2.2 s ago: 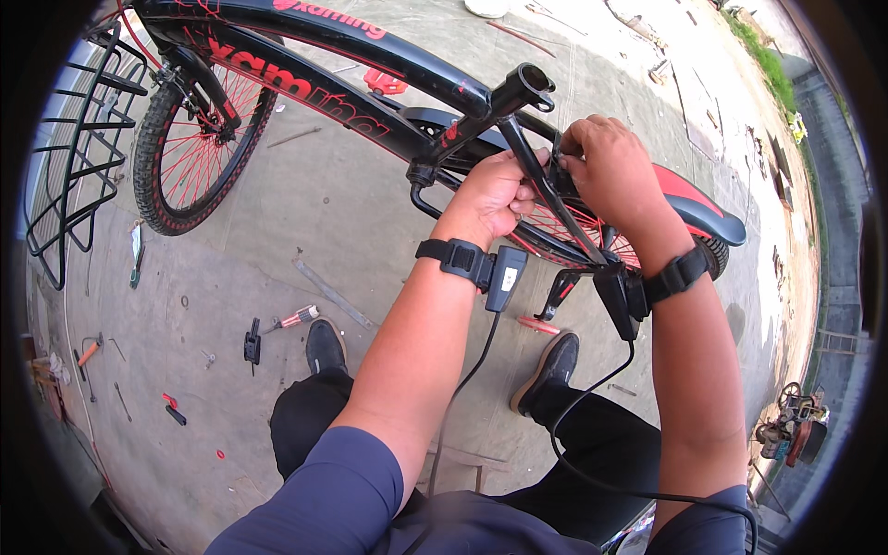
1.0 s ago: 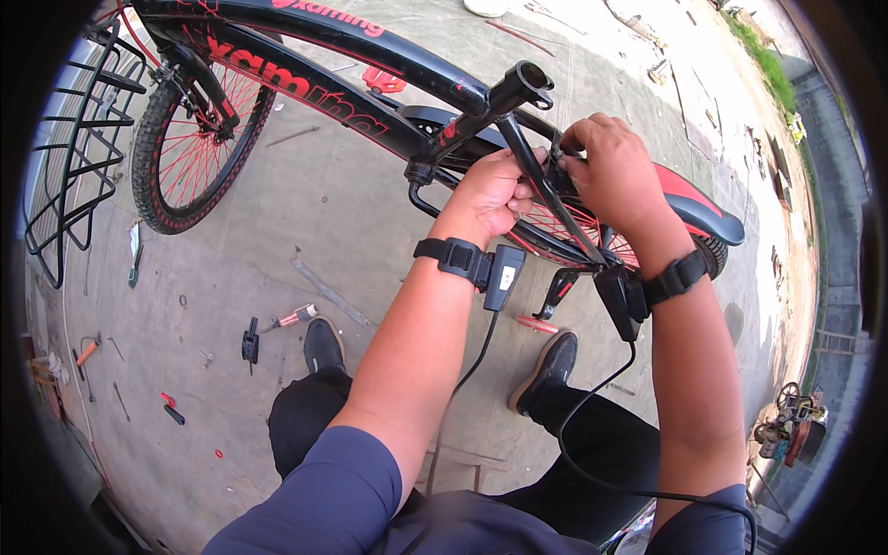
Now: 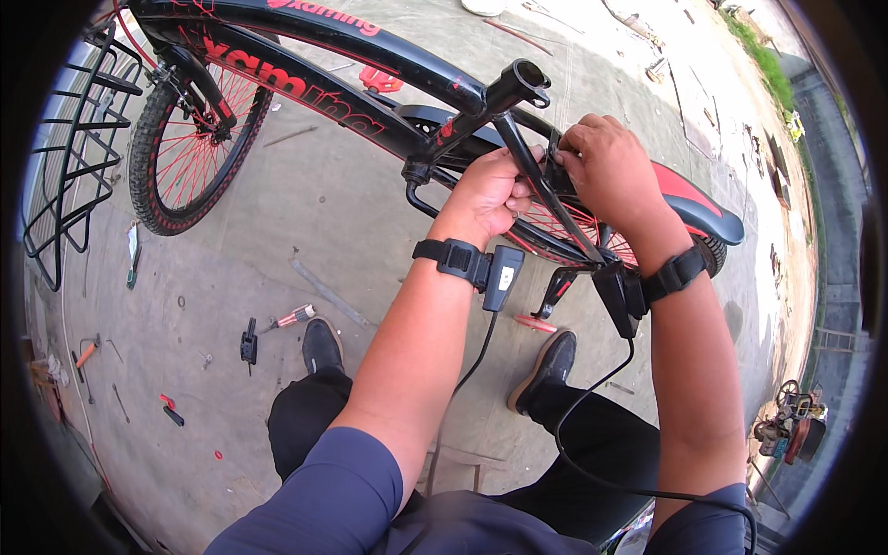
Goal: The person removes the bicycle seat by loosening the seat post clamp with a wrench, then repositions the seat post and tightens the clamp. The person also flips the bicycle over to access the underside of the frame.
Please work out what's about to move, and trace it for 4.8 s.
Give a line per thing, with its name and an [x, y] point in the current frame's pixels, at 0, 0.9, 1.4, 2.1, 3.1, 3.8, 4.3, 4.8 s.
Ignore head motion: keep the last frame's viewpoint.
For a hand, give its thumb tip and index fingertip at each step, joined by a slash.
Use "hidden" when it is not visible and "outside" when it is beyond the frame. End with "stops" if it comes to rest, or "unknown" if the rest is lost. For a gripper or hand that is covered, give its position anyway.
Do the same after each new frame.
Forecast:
red and black mudguard: [679, 194] [678, 194] [679, 195] [693, 211] [591, 448] [581, 419] stops
silver ring wrench: hidden hidden [486, 156] [477, 179] [537, 373] [523, 356] [553, 353] [563, 355]
left hand: [537, 148]/[532, 159] [527, 146]/[528, 160] [511, 161]/[509, 172] [505, 185]/[498, 194] [551, 408]/[567, 392] [546, 378]/[536, 384] [556, 388]/[555, 369] [554, 379]/[556, 358]
right hand: [564, 156]/[568, 150] [566, 161]/[573, 151] [566, 164]/[573, 151] [607, 156]/[616, 137] [557, 425]/[580, 406] [555, 395]/[575, 386] [559, 379]/[577, 368] [564, 374]/[572, 355]

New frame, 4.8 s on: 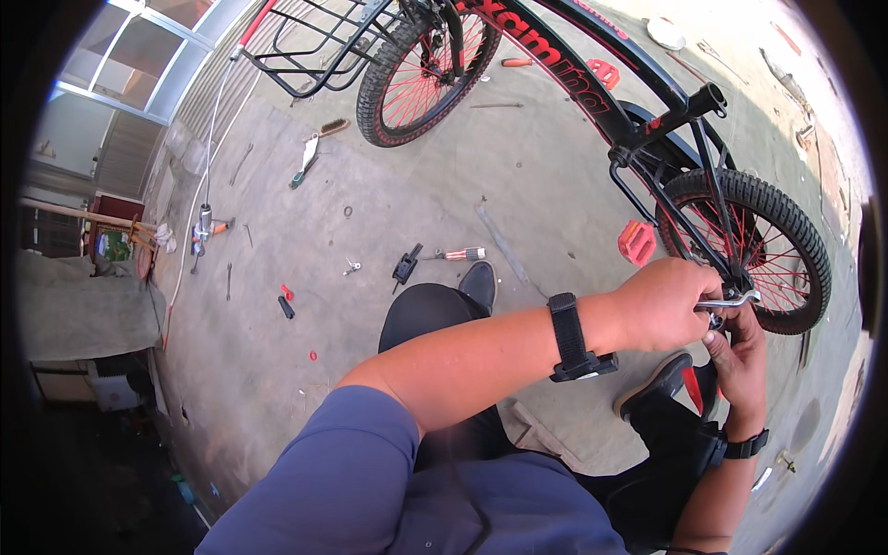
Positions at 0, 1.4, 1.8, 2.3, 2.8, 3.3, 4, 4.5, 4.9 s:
red and black mudguard: [698, 383] [695, 380] [693, 383] [692, 380] hidden hidden hidden [680, 320] [659, 288]
silver ring wrench: [710, 304] [710, 298] [712, 298] [714, 299] [714, 307] [696, 300] [704, 312] [707, 293] [693, 243]
left hand: [701, 321]/[703, 309] [704, 318]/[700, 309] [710, 316]/[699, 308] [710, 327]/[706, 308] [703, 327]/[704, 307] [692, 307]/[688, 294] [685, 318]/[679, 307] [690, 295]/[687, 283] [696, 259]/[695, 250]
right hand: [702, 334]/[710, 320] [709, 327]/[718, 316] [708, 328]/[715, 313] [708, 325]/[716, 314] [698, 326]/[707, 306] [652, 382]/[646, 348] [553, 402]/[543, 378] [751, 322]/[761, 302] [724, 290]/[731, 261]

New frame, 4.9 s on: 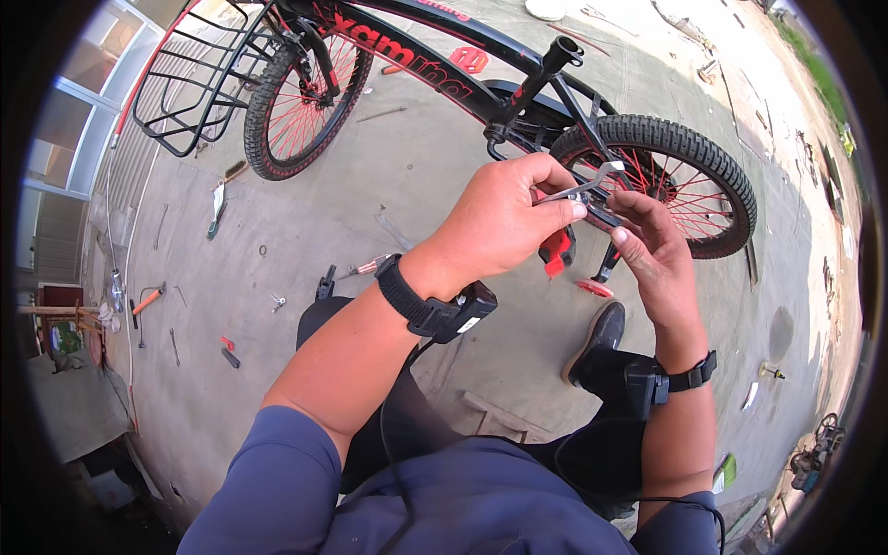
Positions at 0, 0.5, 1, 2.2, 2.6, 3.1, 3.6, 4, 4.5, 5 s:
red and black mudguard: [559, 247] [600, 261] [590, 269] [590, 261] [620, 225] [757, 362] [686, 457] [686, 457] hidden hidden
silver ring wrench: [566, 193] [590, 222] [594, 221] [594, 216] [585, 198] [558, 190] [555, 186] [541, 153] [519, 150] [504, 174]
left hand: [572, 208]/[571, 199] [589, 234]/[595, 218] [598, 233]/[595, 215] [592, 225]/[599, 209] [591, 205]/[588, 179] [571, 200]/[570, 186] [568, 195]/[565, 187] [552, 164]/[550, 168] [532, 148]/[537, 153] [516, 157]/[524, 141]
right hand: [617, 230]/[619, 200] [608, 221]/[599, 237] [616, 220]/[608, 237] [619, 216]/[608, 226] [724, 222]/[709, 227] [807, 391]/[801, 388] [751, 451]/[742, 443] [807, 350]/[801, 334] [728, 230]/[718, 214] [684, 227]/[681, 218]

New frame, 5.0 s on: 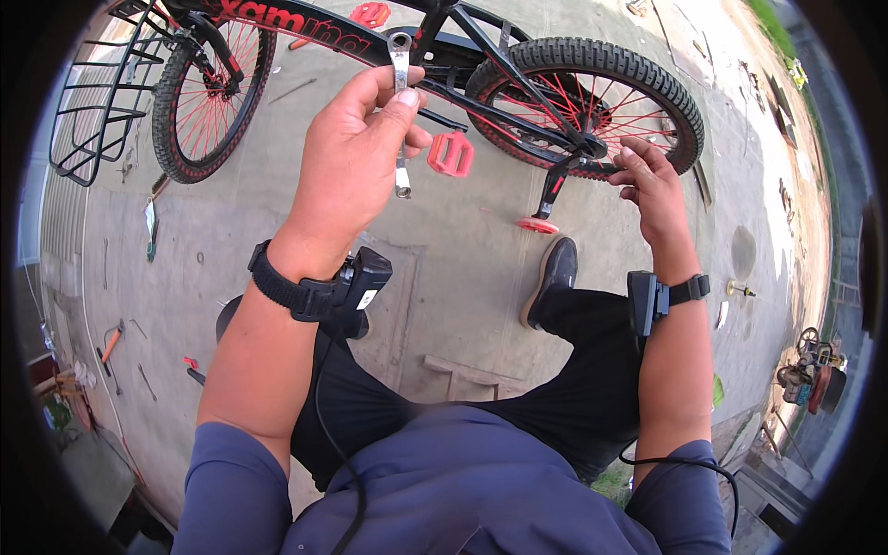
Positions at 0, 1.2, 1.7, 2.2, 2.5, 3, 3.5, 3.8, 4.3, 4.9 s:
silver ring wrench: [401, 114] [398, 117] [394, 116] [400, 114] [420, 97] [500, 224] [484, 180] [488, 214] [597, 363] [535, 371]
left hand: [410, 92]/[421, 75] [404, 88]/[415, 80] [394, 86]/[407, 78] [393, 81]/[411, 81] [420, 96]/[430, 101] [509, 196]/[510, 203] [470, 148]/[480, 158] [458, 146]/[474, 164] [520, 326]/[521, 345] [487, 361]/[487, 359]
right hand: [625, 148]/[620, 141] [620, 144]/[619, 135] [629, 146]/[628, 138] [638, 143]/[635, 136] [612, 149]/[610, 139] [503, 264]/[492, 262] [541, 204]/[534, 209] [552, 225]/[548, 235] [583, 295]/[554, 283] [524, 334]/[502, 325]

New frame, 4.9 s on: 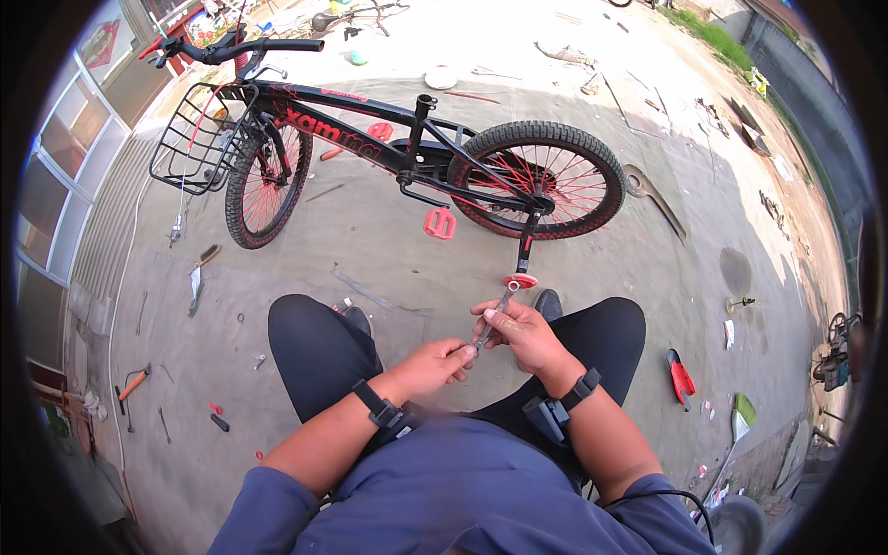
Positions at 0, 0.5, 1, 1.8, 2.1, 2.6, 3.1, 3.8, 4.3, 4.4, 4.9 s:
black and red child's bicycle: [397, 161] [397, 161] [397, 161] [397, 161] [397, 161] [397, 161] [394, 165] [396, 171] [396, 174] [396, 175] [391, 183]
silver ring wrench: [491, 322] [480, 338] [479, 343] [474, 344] [460, 360] [451, 380] [444, 398] [446, 376] stops
left hand: [469, 349]/[473, 358] [452, 338]/[453, 336] [454, 339]/[455, 336] [449, 330]/[451, 328] [430, 305]/[436, 303] [340, 160]/[340, 165] [310, 120]/[304, 135] [287, 114]/[298, 116] [283, 117]/[291, 114] [285, 118]/[292, 115] [280, 130]/[287, 130]
right hand: [489, 314]/[474, 315] [481, 347]/[481, 337] [484, 350]/[475, 343] [473, 349]/[472, 348] [458, 362]/[461, 360] [460, 369]/[459, 372] [459, 371]/[459, 376] [470, 277]/[470, 279] [500, 209]/[484, 207] [499, 209]/[484, 207] [499, 192]/[486, 195]

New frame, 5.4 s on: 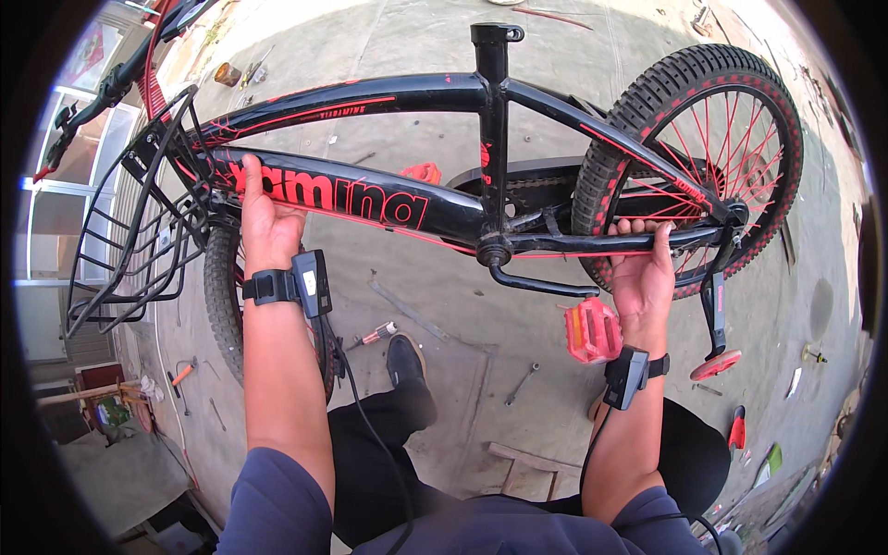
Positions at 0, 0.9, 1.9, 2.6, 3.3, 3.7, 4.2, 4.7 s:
black and red child's bicycle: [465, 222] [468, 236] [473, 220] [425, 261] [455, 226] [466, 232] [469, 235] [442, 241]
left hand: [248, 160]/[267, 154] [285, 168]/[299, 168] [310, 189]/[320, 190] [156, 412]/[122, 391] [204, 431]/[185, 419] [210, 443]/[193, 424] [186, 446]/[169, 426] unknown
right hand: [670, 228]/[648, 229] [679, 226]/[659, 226] [674, 206]/[651, 205] [691, 296]/[666, 272] [570, 321]/[553, 316] [556, 290]/[538, 281] [568, 291]/[558, 282] [612, 327]/[601, 318]

